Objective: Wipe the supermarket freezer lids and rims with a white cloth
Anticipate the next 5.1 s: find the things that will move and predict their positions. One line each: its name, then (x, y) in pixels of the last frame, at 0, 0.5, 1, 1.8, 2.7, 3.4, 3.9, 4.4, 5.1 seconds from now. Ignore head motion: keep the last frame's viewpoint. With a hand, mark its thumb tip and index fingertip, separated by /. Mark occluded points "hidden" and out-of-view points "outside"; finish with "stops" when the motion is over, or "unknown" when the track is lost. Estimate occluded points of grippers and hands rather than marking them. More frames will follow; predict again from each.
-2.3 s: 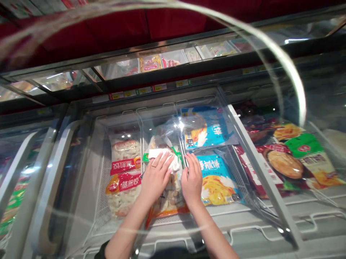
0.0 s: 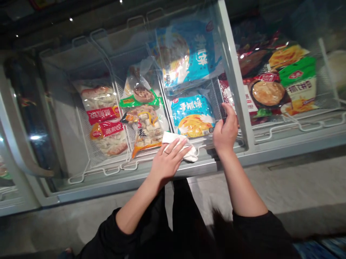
white cloth: (180, 146) (190, 136) (130, 124) (75, 136) (22, 156) (25, 140) (34, 147) (11, 177) outside
left hand: (180, 158)/(190, 146) (191, 148)/(199, 134) (138, 135)/(140, 120) (82, 144)/(82, 130) (27, 163)/(25, 148) (29, 148)/(19, 128) (34, 156)/(36, 137) (8, 186)/(14, 170) outside
right hand: (221, 123)/(223, 104) (218, 124)/(221, 105) (216, 126)/(219, 106) (97, 148)/(89, 135) (91, 148)/(88, 139) (51, 134)/(45, 125) (50, 134)/(49, 125) (36, 145)/(35, 132) outside

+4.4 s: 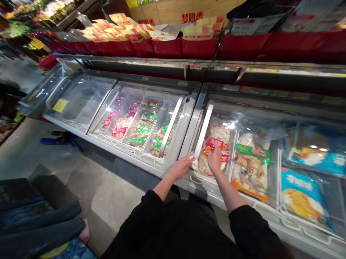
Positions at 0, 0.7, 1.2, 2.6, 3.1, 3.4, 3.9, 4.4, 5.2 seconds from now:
white cloth: (192, 161) (168, 138) (168, 132) (163, 146) (156, 155) (139, 148) (154, 139) (150, 143) (147, 139)
left hand: (188, 164)/(196, 158) (165, 144)/(174, 139) (150, 135)/(151, 127) (150, 135)/(151, 127) (132, 144)/(137, 140) (132, 144)/(138, 139) (131, 142)/(135, 136) stops
right hand: (210, 152)/(210, 144) (169, 158)/(171, 151) (164, 136)/(173, 130) (165, 142)/(174, 137) (154, 153)/(164, 152) (136, 148)/(142, 143) (151, 137)/(157, 132) (147, 144)/(149, 136) (144, 141)/(144, 133)

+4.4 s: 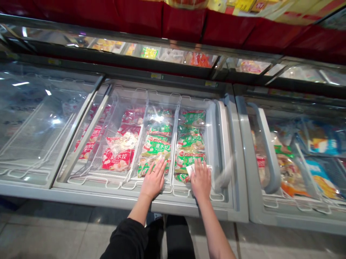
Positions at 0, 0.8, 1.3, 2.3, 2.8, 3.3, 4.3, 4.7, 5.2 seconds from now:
white cloth: (198, 170) (191, 165) (165, 140) (174, 129) (193, 147) (167, 118) (167, 115) (198, 126) (180, 121)
left hand: (163, 175)/(167, 161) (161, 176)/(166, 162) (157, 172)/(158, 159) (155, 134)/(156, 122) (154, 136)/(156, 122) (152, 133)/(152, 121) (153, 132)/(152, 118) (152, 132)/(153, 119) (153, 133)/(154, 120)
right hand: (192, 172)/(191, 159) (185, 168)/(182, 156) (161, 142)/(160, 131) (168, 132)/(171, 121) (185, 148)/(193, 137) (162, 120)/(166, 112) (163, 117)/(166, 106) (195, 129)/(196, 119) (178, 127)/(175, 120)

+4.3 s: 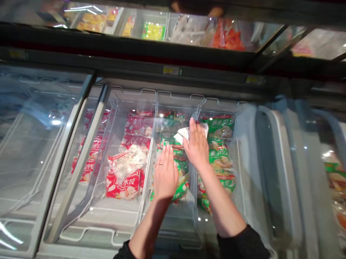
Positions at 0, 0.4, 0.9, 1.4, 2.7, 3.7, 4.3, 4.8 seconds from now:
white cloth: (191, 134) (240, 151) (211, 143) (216, 129) (178, 143) (112, 122) (142, 128) (97, 139)
left hand: (173, 163)/(173, 146) (172, 163)/(175, 147) (173, 162)/(176, 146) (174, 164)/(178, 147) (113, 155)/(118, 138) (89, 153)/(78, 137) (77, 166)/(69, 148) (76, 166)/(74, 148)
right hand: (186, 137)/(190, 119) (233, 154)/(236, 139) (209, 152)/(204, 141) (212, 138)/(213, 125) (170, 149)/(178, 135) (109, 132)/(111, 118) (135, 138)/(141, 121) (99, 153)/(91, 136)

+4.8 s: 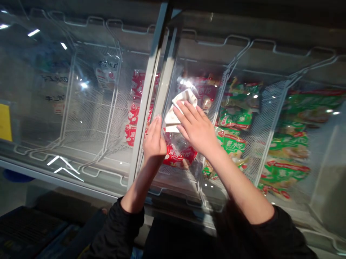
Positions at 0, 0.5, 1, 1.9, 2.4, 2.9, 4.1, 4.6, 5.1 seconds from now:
white cloth: (181, 109) (175, 97) (219, 149) (189, 162) (157, 178) (166, 169) (259, 180) (274, 208) (282, 206)
left hand: (157, 136)/(162, 116) (160, 134)/(161, 117) (151, 173)/(151, 157) (145, 181)/(146, 167) (130, 191)/(143, 175) (139, 190)/(152, 174) (241, 198)/(258, 185) (232, 205)/(250, 190) (253, 213)/(271, 196)
right hand: (182, 125)/(175, 104) (172, 116)/(168, 95) (209, 160)/(211, 143) (181, 171)/(184, 155) (154, 192)/(148, 178) (158, 181)/(159, 165) (247, 193)/(251, 175) (262, 216)/(270, 199) (272, 212)/(286, 198)

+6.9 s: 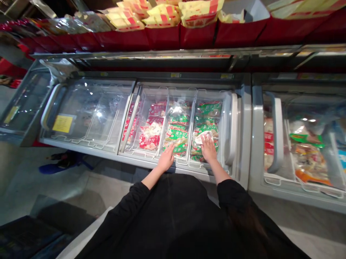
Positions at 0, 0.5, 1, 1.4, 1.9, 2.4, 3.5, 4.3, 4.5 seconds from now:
white cloth: (204, 138) (167, 129) (144, 138) (150, 129) (144, 139) (120, 124) (100, 134) (101, 117) (102, 111)
left hand: (171, 156)/(175, 145) (137, 147)/(140, 138) (122, 148)/(126, 138) (125, 141)/(129, 132) (123, 137)/(126, 129) (110, 137)/(114, 129) (93, 123)/(98, 117) (91, 120)/(93, 113) (91, 121)/(93, 114)
right hand: (202, 145)/(201, 136) (164, 134)/(166, 126) (145, 145)/(142, 137) (147, 135)/(149, 128) (146, 146)/(140, 138) (122, 131)/(120, 121) (98, 137)/(95, 130) (98, 122)/(95, 114) (99, 115)/(98, 108)

